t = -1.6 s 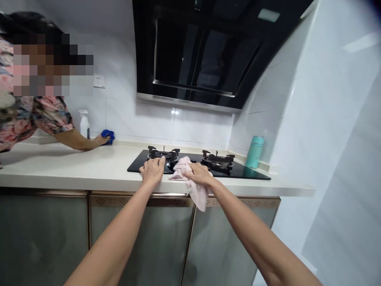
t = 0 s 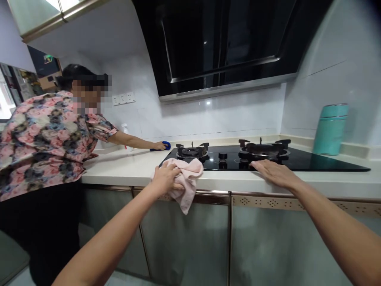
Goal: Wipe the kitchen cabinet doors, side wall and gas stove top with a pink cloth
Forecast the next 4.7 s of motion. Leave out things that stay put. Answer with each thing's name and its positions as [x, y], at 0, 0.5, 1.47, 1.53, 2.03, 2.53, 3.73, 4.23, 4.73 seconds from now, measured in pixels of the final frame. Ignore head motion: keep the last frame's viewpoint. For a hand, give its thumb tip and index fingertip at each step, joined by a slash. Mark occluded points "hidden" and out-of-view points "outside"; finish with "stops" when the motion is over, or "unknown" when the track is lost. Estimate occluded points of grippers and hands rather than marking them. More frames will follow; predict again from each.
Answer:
pink cloth: [185, 180] [148, 182] [135, 178] [136, 180] [158, 166] hidden [181, 180] hidden hidden
left hand: [182, 188]/[182, 174] [142, 176]/[145, 173] [148, 167]/[142, 163] [148, 167]/[143, 162] [161, 154]/[157, 152] unknown

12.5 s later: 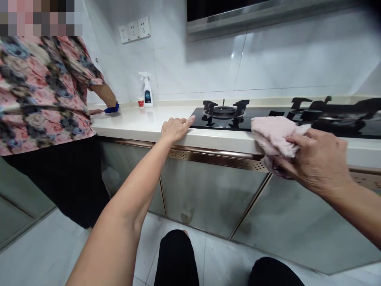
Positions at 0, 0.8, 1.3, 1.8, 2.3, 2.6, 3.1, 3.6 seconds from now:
pink cloth: hidden [251, 143] [354, 145] [225, 130] [255, 133] [338, 141] [252, 138] [262, 140]
left hand: [194, 117]/[188, 127] [188, 114]/[183, 124] [189, 115]/[183, 124] [188, 116]/[182, 122] [185, 115]/[180, 122] [187, 115]/[180, 122] [197, 114]/[192, 113] [260, 151]/[257, 123]

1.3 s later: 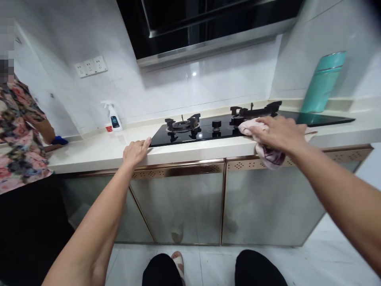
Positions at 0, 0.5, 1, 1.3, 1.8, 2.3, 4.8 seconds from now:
pink cloth: [267, 141] [179, 147] [203, 146] [256, 141] [202, 150] [210, 149] [140, 157]
left hand: [149, 139]/[148, 146] [149, 140]/[147, 145] [146, 139]/[145, 145] [148, 139]/[146, 145] [155, 137]/[153, 136] [210, 159]/[203, 136] [148, 162]/[146, 143]
right hand: [250, 127]/[257, 123] [158, 158]/[159, 145] [198, 152]/[194, 141] [257, 138]/[256, 130] [184, 136]/[186, 136] [249, 123]/[245, 129] [248, 126]/[242, 129]

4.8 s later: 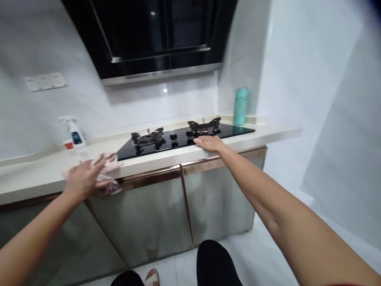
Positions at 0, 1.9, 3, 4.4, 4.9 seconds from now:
pink cloth: [102, 174] [179, 158] [224, 146] [253, 145] [196, 159]
left hand: [111, 178]/[109, 159] [159, 151]/[156, 149] [160, 150]/[157, 148] [160, 151]/[158, 149] [156, 154]/[158, 150]
right hand: [194, 139]/[194, 142] [163, 154]/[165, 149] [216, 138]/[220, 136] [255, 132]/[262, 130] [182, 143]/[184, 141]

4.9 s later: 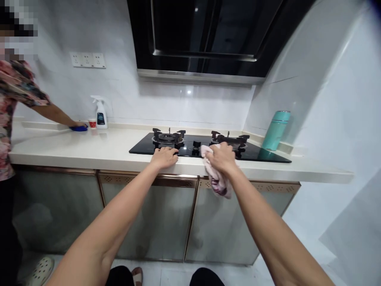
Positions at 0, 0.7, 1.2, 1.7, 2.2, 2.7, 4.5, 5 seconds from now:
pink cloth: [217, 173] [191, 173] [191, 171] [174, 164] [154, 173] [123, 205] [136, 153] hidden
left hand: [176, 156]/[178, 152] [174, 171]/[171, 164] [145, 176]/[142, 160] [146, 176]/[139, 160] [142, 182]/[132, 163] [125, 182]/[123, 170] [126, 157]/[128, 149] unknown
right hand: [207, 152]/[208, 150] [183, 155]/[184, 150] [183, 150]/[185, 150] [158, 147]/[162, 146] [143, 165]/[141, 157] [123, 171]/[122, 163] [206, 186]/[198, 169] unknown

